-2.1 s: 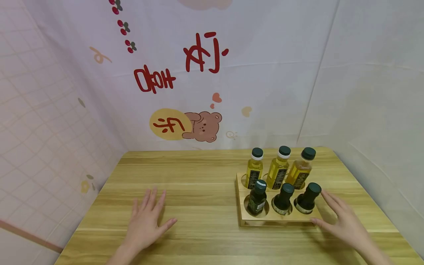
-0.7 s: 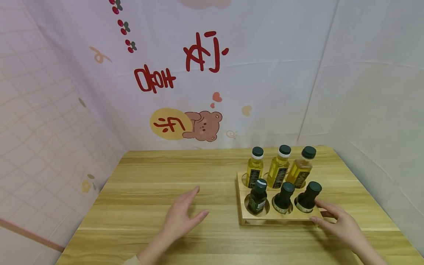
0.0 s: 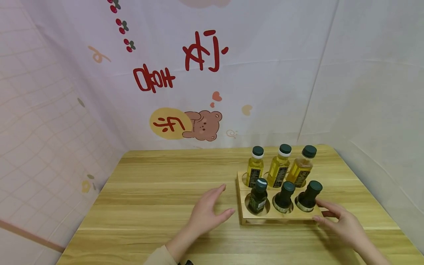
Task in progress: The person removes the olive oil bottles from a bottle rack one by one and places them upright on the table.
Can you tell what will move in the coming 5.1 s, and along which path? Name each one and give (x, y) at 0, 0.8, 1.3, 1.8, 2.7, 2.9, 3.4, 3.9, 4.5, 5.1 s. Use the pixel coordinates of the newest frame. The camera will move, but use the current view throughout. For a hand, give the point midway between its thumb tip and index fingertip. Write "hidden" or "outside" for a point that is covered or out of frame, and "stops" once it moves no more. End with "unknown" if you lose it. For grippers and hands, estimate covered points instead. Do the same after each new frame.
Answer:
small dark green bottle with white-marked cap: (258, 196) (258, 196) (258, 196) (259, 195) (258, 191) (253, 187) (227, 179) (192, 169) (172, 168) (165, 168)
left hand: (231, 198) (256, 192) (263, 186) (266, 185) (264, 182) (259, 178) (230, 167) (193, 158) (169, 157) (162, 156)

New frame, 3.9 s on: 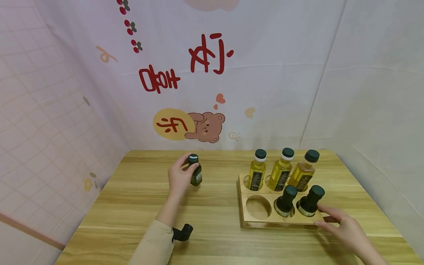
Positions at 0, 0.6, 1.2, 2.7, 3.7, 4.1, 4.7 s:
small dark green bottle with white-marked cap: (195, 170) (174, 168) (168, 168) stops
left hand: (196, 159) (172, 157) (164, 156) (160, 170) (202, 182) (217, 184) (241, 187)

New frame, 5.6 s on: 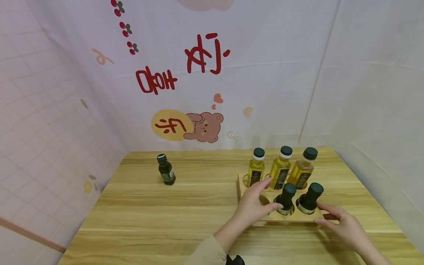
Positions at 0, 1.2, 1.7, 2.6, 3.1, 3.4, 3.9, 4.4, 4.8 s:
small dark bottle with green cap: (286, 199) (286, 199) (287, 200) (288, 198) (277, 194) (266, 193) (241, 185) (212, 183) (190, 183)
left hand: (279, 192) (295, 188) (295, 190) (296, 187) (285, 184) (272, 182) (244, 175) (213, 171) (189, 172)

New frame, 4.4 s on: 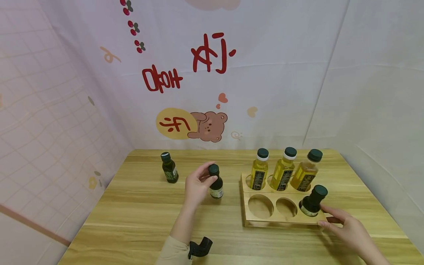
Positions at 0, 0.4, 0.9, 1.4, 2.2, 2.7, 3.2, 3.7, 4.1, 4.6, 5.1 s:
small dark bottle with green cap: (215, 182) (193, 182) (175, 180) (167, 181) stops
left hand: (216, 170) (193, 171) (172, 168) (162, 169) (159, 170) (154, 172) (155, 179) (177, 184) (197, 186) (223, 188) (252, 197)

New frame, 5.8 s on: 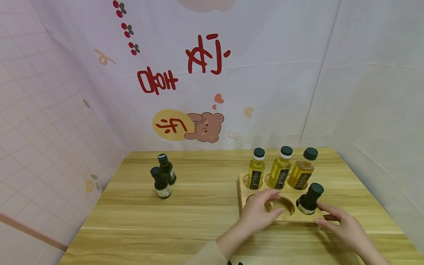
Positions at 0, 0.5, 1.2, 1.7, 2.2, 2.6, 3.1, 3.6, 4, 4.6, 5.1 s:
small dark bottle with green cap: (309, 199) (309, 199) (309, 199) (309, 199) (312, 198) (312, 198) (312, 200) (313, 195) (294, 196) (262, 190) (238, 184)
left hand: (284, 201) (301, 201) (314, 192) (319, 191) (322, 190) (321, 190) (320, 192) (321, 183) (302, 185) (267, 179) (240, 173)

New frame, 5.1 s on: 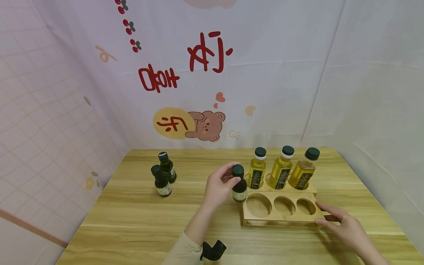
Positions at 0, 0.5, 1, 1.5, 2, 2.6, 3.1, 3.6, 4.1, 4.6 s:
small dark bottle with green cap: (239, 183) (218, 185) (201, 188) (185, 192) (171, 194) (155, 198) stops
left hand: (241, 172) (219, 174) (200, 176) (182, 180) (167, 182) (149, 188) (146, 186) (142, 179) (156, 170) (190, 170)

